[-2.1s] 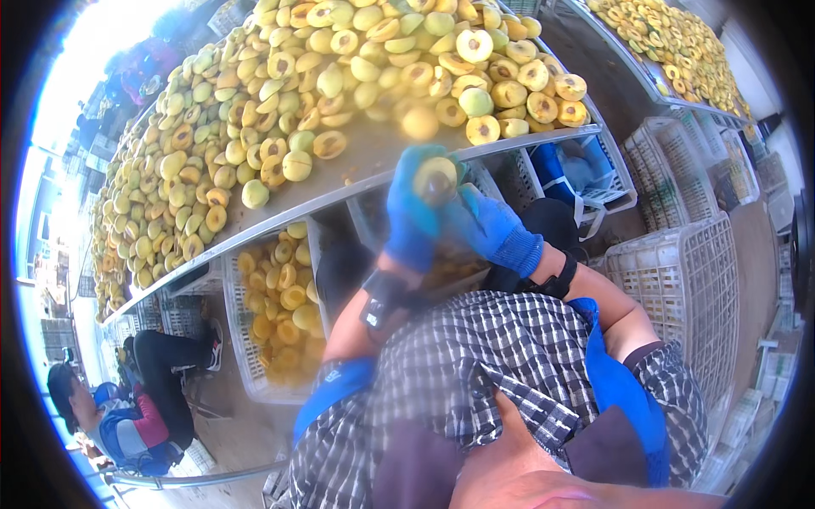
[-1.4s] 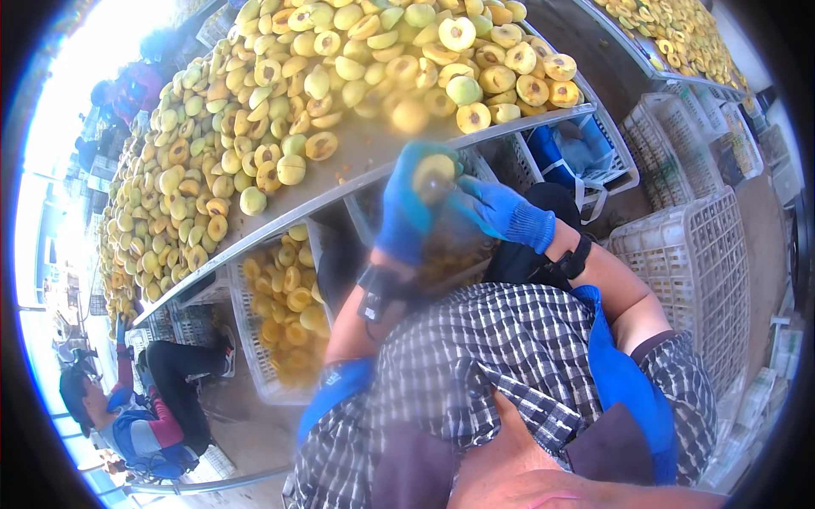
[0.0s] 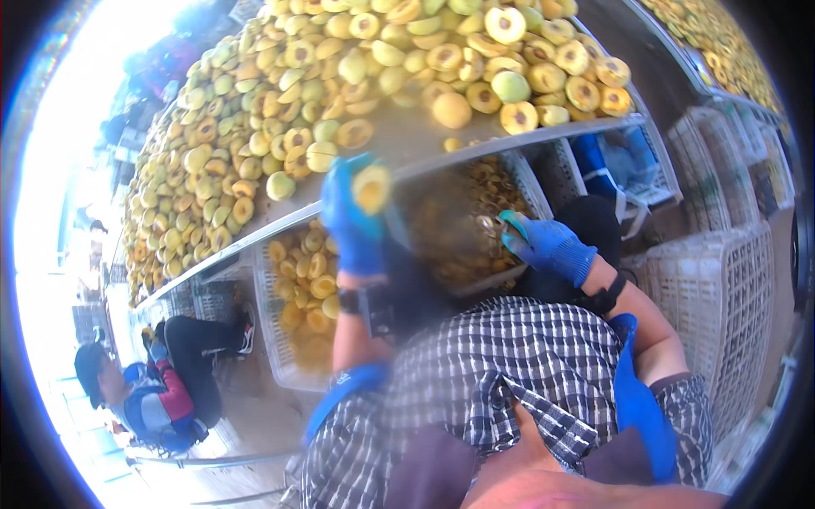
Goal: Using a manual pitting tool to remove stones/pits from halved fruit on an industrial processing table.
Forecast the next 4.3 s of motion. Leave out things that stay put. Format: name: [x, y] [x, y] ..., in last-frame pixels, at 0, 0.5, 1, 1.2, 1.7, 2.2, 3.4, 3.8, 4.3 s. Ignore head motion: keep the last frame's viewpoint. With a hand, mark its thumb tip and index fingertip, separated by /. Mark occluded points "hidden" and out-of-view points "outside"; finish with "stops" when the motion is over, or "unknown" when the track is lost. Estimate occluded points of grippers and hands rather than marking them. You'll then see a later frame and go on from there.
metal pitting tool with teal handle: [500, 225] [478, 232] [489, 212] [435, 169] [447, 180] [456, 196] [483, 230] [488, 239] [440, 166]
yellow peach half: [355, 132] [361, 134] [366, 136] [394, 154] [415, 170] [428, 180] hidden hidden hidden
left hand: [356, 169]/[360, 158] [349, 131]/[325, 115] [373, 138]/[368, 130] [370, 144]/[390, 131] [412, 151]/[402, 137] [406, 157]/[426, 145] [319, 148]/[299, 138] [338, 133]/[321, 124] [320, 141]/[338, 115]
right hand: [510, 244]/[498, 219] [496, 251]/[478, 223] [492, 233]/[484, 214] [448, 193]/[445, 168] [446, 209]/[448, 178] [461, 216]/[436, 181] [494, 244]/[482, 221] [490, 251]/[483, 233] [444, 191]/[439, 173]

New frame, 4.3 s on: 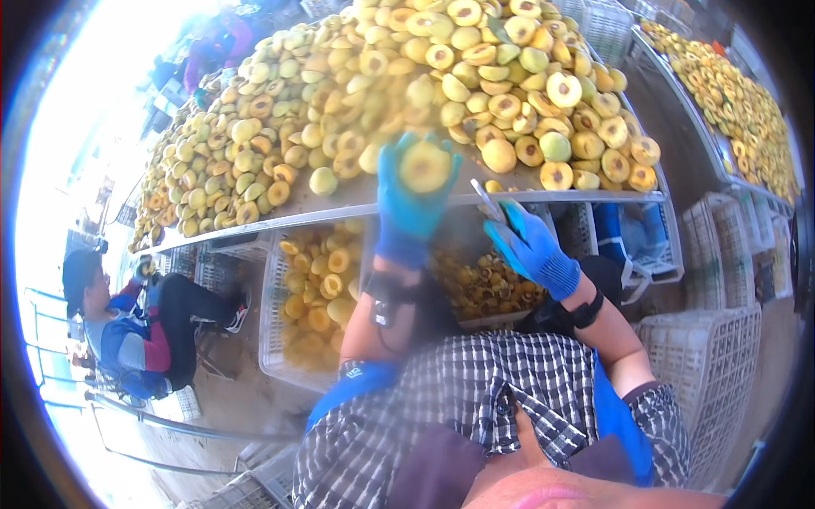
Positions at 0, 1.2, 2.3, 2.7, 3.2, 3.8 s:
metal pitting tool with teal handle: [492, 205] [523, 258] [506, 235] [487, 211] [498, 233] [510, 265]
yellow peach half: hidden hidden [428, 165] [458, 195] [489, 208] hidden
left hand: [401, 151]/[420, 133] [416, 198]/[406, 193] [418, 160]/[426, 147] [439, 177]/[457, 160] [501, 198]/[501, 174] [343, 212]/[321, 191]
right hand: [490, 228]/[488, 211] [523, 280]/[531, 269] [501, 251]/[506, 251] [482, 227]/[490, 212] [505, 244]/[488, 254] [512, 278]/[519, 283]

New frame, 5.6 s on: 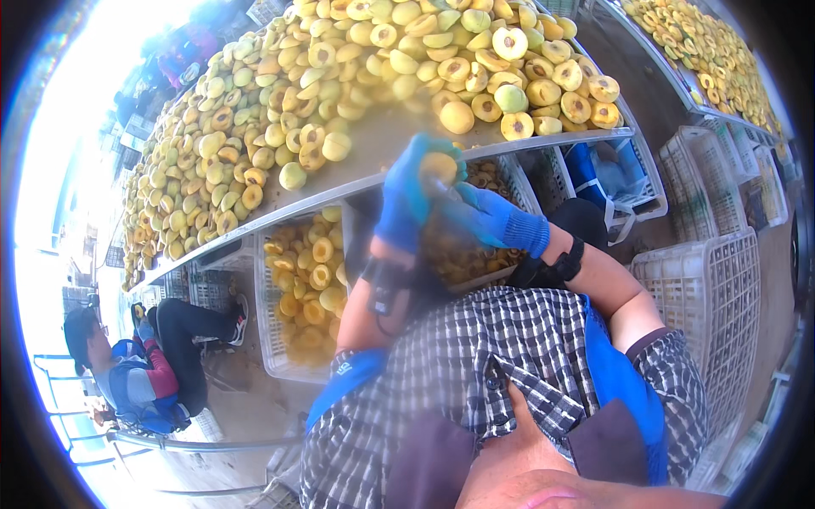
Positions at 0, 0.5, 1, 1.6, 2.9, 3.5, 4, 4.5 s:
metal pitting tool with teal handle: [450, 192] [470, 214] [478, 231] [478, 201] [472, 196] [444, 201] [486, 229] [470, 227]
orange-yellow peach half: [456, 117] [456, 117] [457, 116] [410, 137] [458, 163] [417, 184] hidden hidden
left hand: [447, 161]/[452, 150] [408, 156]/[410, 151] [458, 134]/[441, 104] [389, 128]/[409, 114] [454, 154]/[445, 135] [422, 194]/[407, 162] [329, 197]/[312, 173] [449, 105]/[445, 95]
right hand: [444, 206]/[435, 193] [476, 212]/[477, 234] [482, 239]/[482, 231] [483, 216]/[467, 196] [479, 185]/[476, 203] [451, 217]/[451, 202] [487, 239]/[492, 228] [476, 238]/[478, 228]

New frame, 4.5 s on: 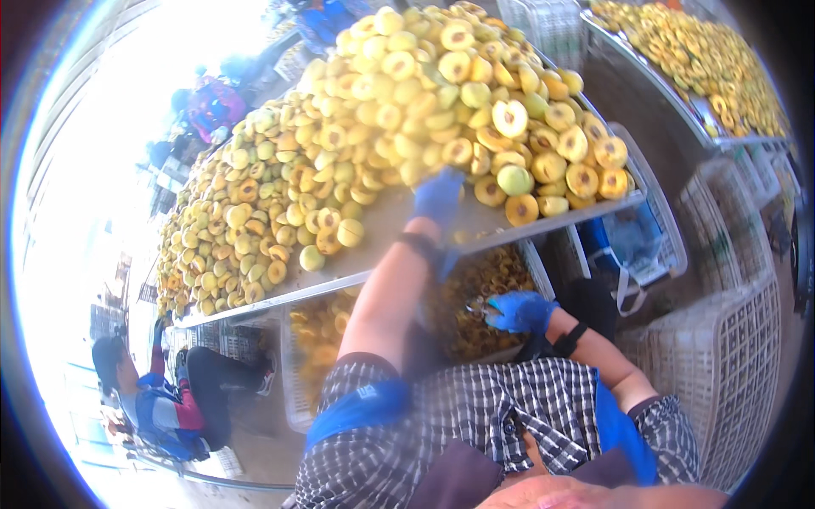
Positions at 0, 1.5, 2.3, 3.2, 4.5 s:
metal pitting tool with teal handle: [483, 307] [457, 281] [496, 307] [462, 258] [469, 274]
yellow peach half: [489, 191] [489, 191] [489, 191] [432, 246] [440, 260]
left hand: [461, 183]/[457, 172] [448, 269]/[456, 244] [436, 215]/[424, 201] [447, 242]/[431, 210] [412, 246]/[430, 229]
right hand: [488, 318]/[492, 306] [460, 289]/[449, 285] [501, 315]/[484, 296] [466, 277]/[457, 260] [471, 293]/[460, 280]

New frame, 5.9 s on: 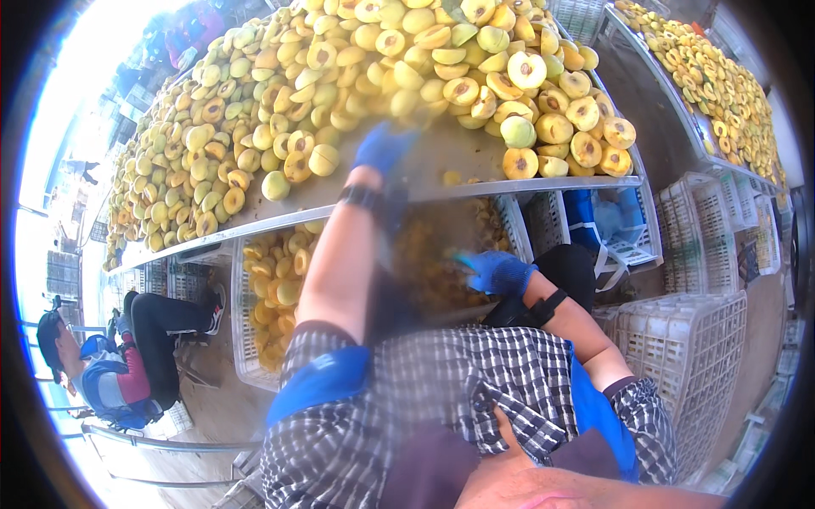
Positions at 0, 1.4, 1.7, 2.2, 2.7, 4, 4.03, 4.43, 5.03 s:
metal pitting tool with teal handle: [463, 261] [469, 234] [457, 196] [463, 219] [443, 222] [475, 256] [474, 256] [464, 256] [473, 232]
yellow peach half: hidden [416, 199] [428, 204] [420, 197] [431, 207] hidden hidden hidden hidden
left hand: [415, 132]/[396, 125] [390, 191]/[413, 156] [419, 191]/[433, 170] [427, 188]/[417, 157] [417, 194]/[428, 173] [316, 204]/[306, 195] [303, 210]/[292, 202] [456, 122]/[436, 114] [420, 173]/[409, 145]
right hand: [470, 278]/[454, 253] [463, 245]/[461, 223] [444, 211]/[455, 185] [455, 246]/[447, 230] [442, 248]/[430, 225] [478, 271]/[461, 252] [479, 271]/[463, 249] [473, 272]/[456, 249] [467, 246]/[457, 225]

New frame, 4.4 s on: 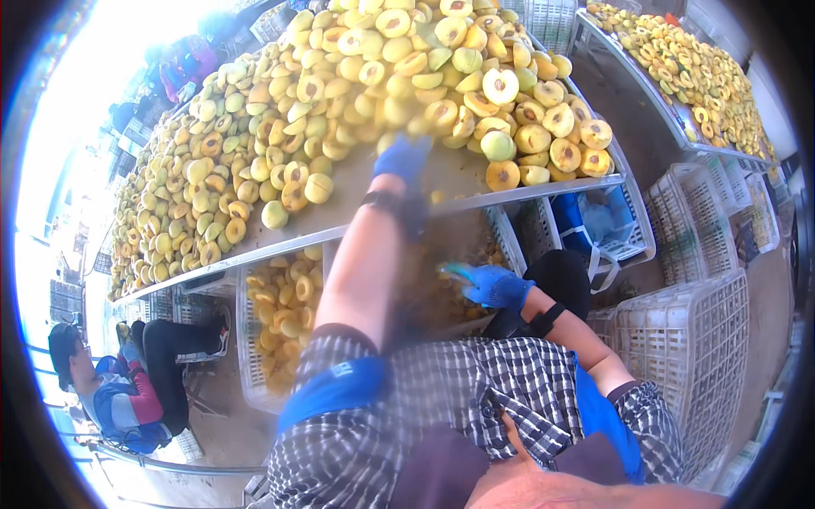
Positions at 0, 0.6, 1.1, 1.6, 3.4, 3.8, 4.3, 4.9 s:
metal pitting tool with teal handle: [456, 272] [460, 248] [433, 206] [439, 245] [460, 276] [449, 270] [434, 228] [429, 248]
yellow peach half: hidden [389, 187] [404, 231] [409, 233] hidden hidden hidden hidden
pale yellow peach half: hidden [408, 170] [399, 168] [399, 168] [399, 168] [409, 175] [405, 219] [415, 232]
left hand: [436, 144]/[417, 138] [404, 195]/[392, 170] [363, 211]/[391, 195] [422, 222]/[404, 198] [379, 174]/[369, 168] [410, 160]/[411, 157] [383, 197]/[405, 184] [392, 207]/[412, 206]
right hand: [466, 287]/[447, 267] [455, 261]/[445, 243] [424, 227]/[423, 202] [438, 261]/[441, 240] [463, 284]/[456, 266] [458, 283]/[453, 272] [435, 245]/[441, 227] [438, 273]/[438, 247]

